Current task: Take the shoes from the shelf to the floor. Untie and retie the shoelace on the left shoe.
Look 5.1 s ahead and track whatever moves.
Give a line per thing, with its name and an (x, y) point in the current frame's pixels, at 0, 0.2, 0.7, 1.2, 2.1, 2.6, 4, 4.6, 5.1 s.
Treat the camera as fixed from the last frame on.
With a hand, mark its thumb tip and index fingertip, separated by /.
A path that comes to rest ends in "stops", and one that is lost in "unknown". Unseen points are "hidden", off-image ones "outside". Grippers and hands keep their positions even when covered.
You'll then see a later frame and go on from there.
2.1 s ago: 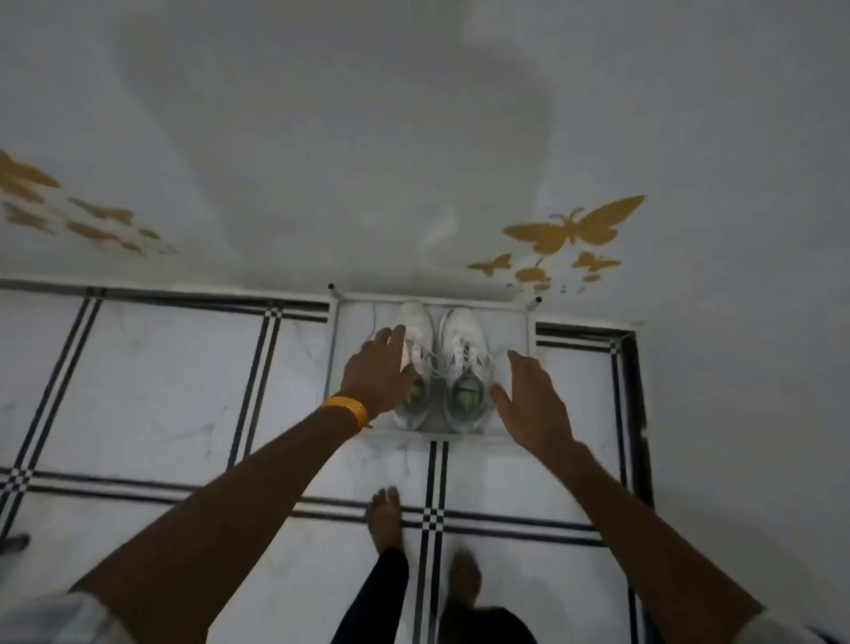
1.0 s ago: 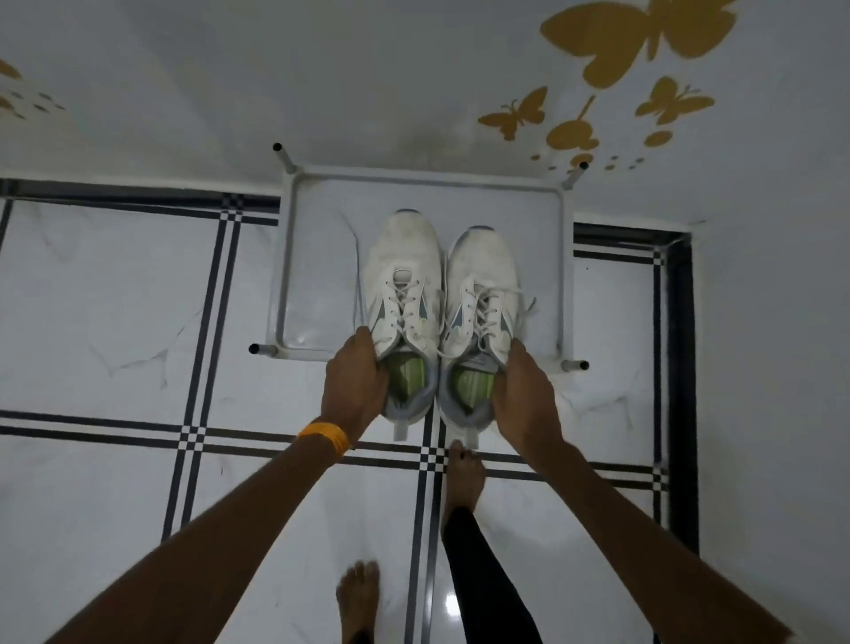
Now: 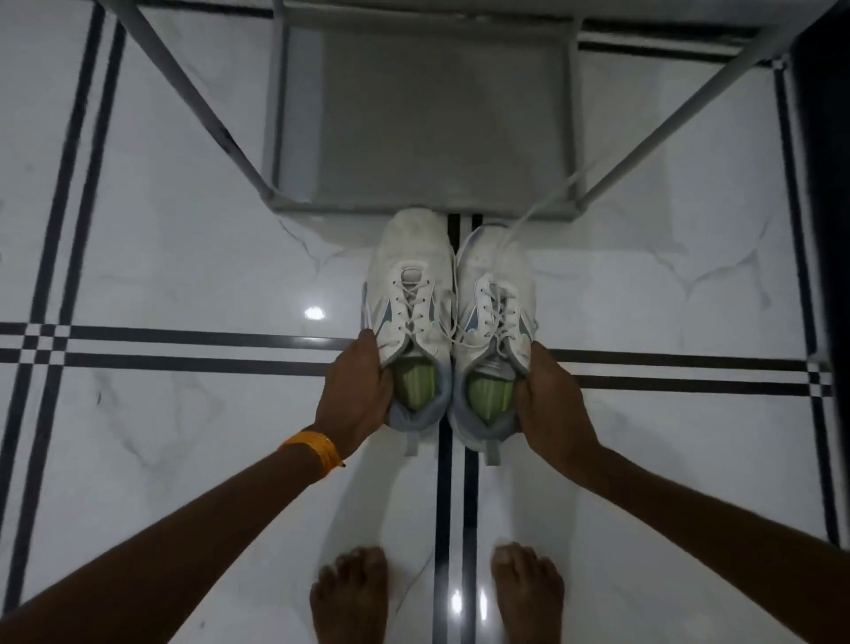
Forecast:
white sneaker: (412, 321) (408, 330) (409, 339) stops
white sneaker: (491, 337) (477, 345) (480, 379) stops
left hand: (392, 357)/(384, 349) (393, 361)/(385, 360) (395, 336)/(378, 339) (405, 347)/(390, 362) (401, 337)/(371, 359) (453, 323)/(425, 311) (431, 280)/(431, 295) (337, 295)/(320, 294) (403, 346)/(407, 332)
right hand: (518, 367)/(515, 354) (506, 369)/(498, 355) (450, 346)/(438, 322) (437, 345)/(433, 349) (452, 340)/(495, 354) (427, 251)/(450, 259) (471, 274)/(466, 264) (534, 297)/(532, 301) (442, 350)/(445, 342)

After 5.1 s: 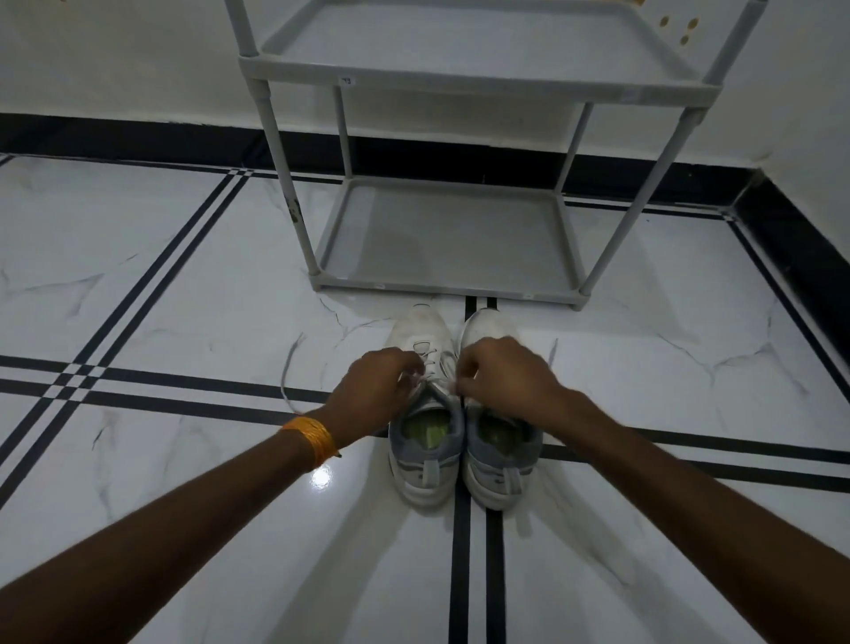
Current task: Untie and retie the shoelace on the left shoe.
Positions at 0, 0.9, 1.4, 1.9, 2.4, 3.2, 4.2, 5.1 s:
left hand: (418, 378)/(422, 369) (383, 411)/(392, 385) (394, 371)/(399, 386) (422, 363)/(424, 359) (434, 366)/(422, 362) (428, 359)/(417, 362) (429, 360)/(437, 376) (389, 373)/(388, 377)
right hand: (458, 381)/(461, 376) (475, 392)/(475, 393) (452, 344)/(433, 345) (434, 367)/(445, 359) (439, 367)/(439, 358) (424, 378)/(423, 363) (428, 375)/(433, 351) (471, 368)/(480, 388)

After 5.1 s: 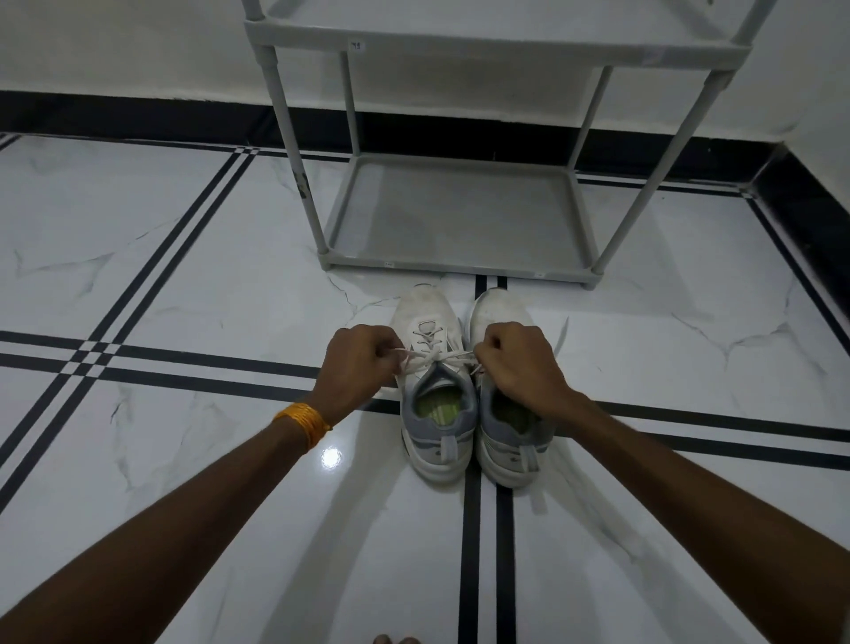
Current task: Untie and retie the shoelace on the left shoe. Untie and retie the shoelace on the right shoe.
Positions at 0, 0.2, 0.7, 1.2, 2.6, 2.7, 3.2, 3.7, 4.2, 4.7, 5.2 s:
white sneaker: (434, 380) (432, 378) (434, 376) (435, 377) (429, 381) (429, 380) (397, 376) (423, 382) stops
left hand: (401, 350)/(400, 354) (389, 335)/(388, 341) (378, 354)/(374, 357) (363, 365)/(359, 361) (395, 393)/(405, 371) (393, 389)/(404, 369) (376, 379)/(367, 360) (504, 376)/(504, 374) (510, 384)/(494, 378) (504, 372)/(477, 375) (591, 351)/(547, 351)
right hand: (483, 345)/(492, 365) (482, 355)/(494, 358) (502, 354)/(513, 363) (505, 359)/(515, 362) (476, 376)/(465, 362) (473, 377)/(462, 364) (425, 378)/(422, 372) (546, 373)/(549, 384) (537, 380)/(555, 383) (526, 365)/(571, 385) (553, 219)/(590, 259)

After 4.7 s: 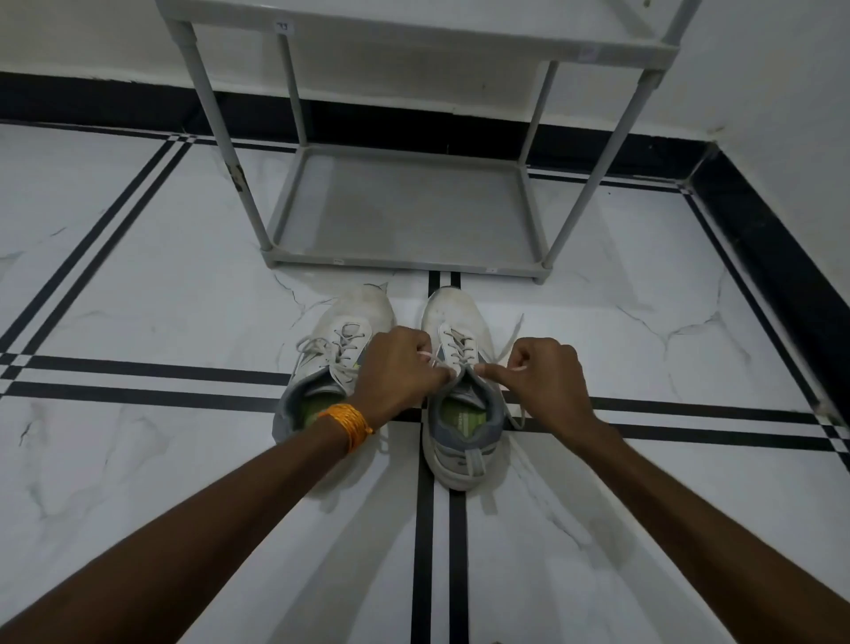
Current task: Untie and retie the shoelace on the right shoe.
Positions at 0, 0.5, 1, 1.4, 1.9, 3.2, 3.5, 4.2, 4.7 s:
left hand: (454, 371)/(426, 375) (532, 349)/(489, 350) (518, 250)/(488, 280) (502, 211)/(489, 271) (474, 262)/(485, 241) (363, 304)/(363, 304) (385, 334)/(388, 321) (408, 372)/(420, 358) (407, 373)/(412, 361)
right hand: (475, 362)/(518, 381) (491, 216)/(529, 256) (514, 242)/(495, 220) (506, 234)/(498, 251) (528, 174)/(508, 185) (572, 340)/(567, 346) (566, 383)/(566, 382) (506, 383)/(501, 380) (484, 366)/(480, 381)

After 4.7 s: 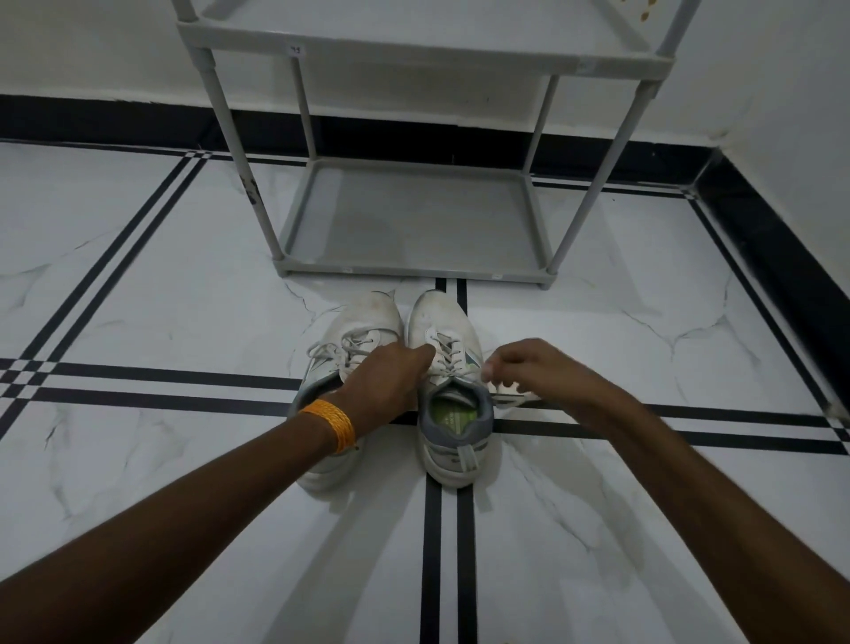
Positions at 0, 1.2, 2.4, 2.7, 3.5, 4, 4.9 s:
left hand: (414, 377)/(420, 365) (464, 356)/(439, 338) (458, 355)/(459, 348) (452, 349)/(450, 363) (446, 358)/(455, 358) (420, 367)/(429, 363) (395, 355)/(403, 331)
right hand: (489, 369)/(485, 384) (466, 361)/(475, 352) (461, 354)/(462, 335) (470, 350)/(472, 345) (460, 358)/(470, 362) (491, 378)/(498, 390) (500, 362)/(521, 372)

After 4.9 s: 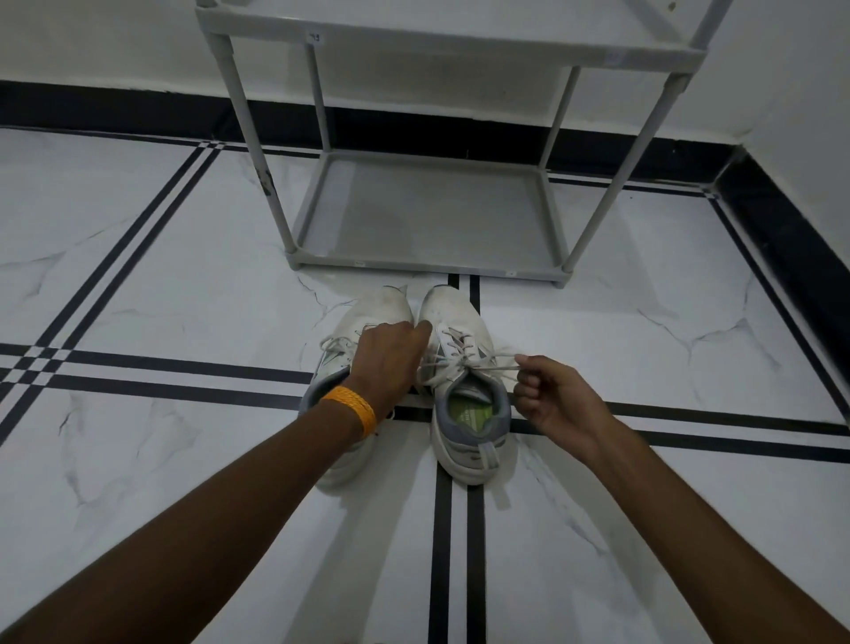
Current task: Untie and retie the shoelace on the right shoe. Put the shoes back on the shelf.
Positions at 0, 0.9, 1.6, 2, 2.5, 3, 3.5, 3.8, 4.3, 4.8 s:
white sneaker: (343, 373) (343, 373) (343, 373) (343, 373) (343, 373) (372, 352) outside hidden outside outside
white sneaker: (466, 382) (469, 382) (464, 383) (466, 388) (465, 388) (450, 369) (588, 109) outside outside outside
left hand: (407, 351)/(416, 327) (386, 342)/(387, 341) (456, 362)/(459, 353) (439, 377)/(453, 359) (414, 339)/(423, 309) (353, 387)/(352, 363) (383, 155)/(371, 90) outside outside outside
right hand: (515, 361)/(537, 371) (523, 388)/(562, 392) (486, 389)/(489, 370) (499, 410)/(502, 391) (498, 367)/(508, 374) (478, 388)/(482, 385) (669, 183)/(629, 167) outside outside outside

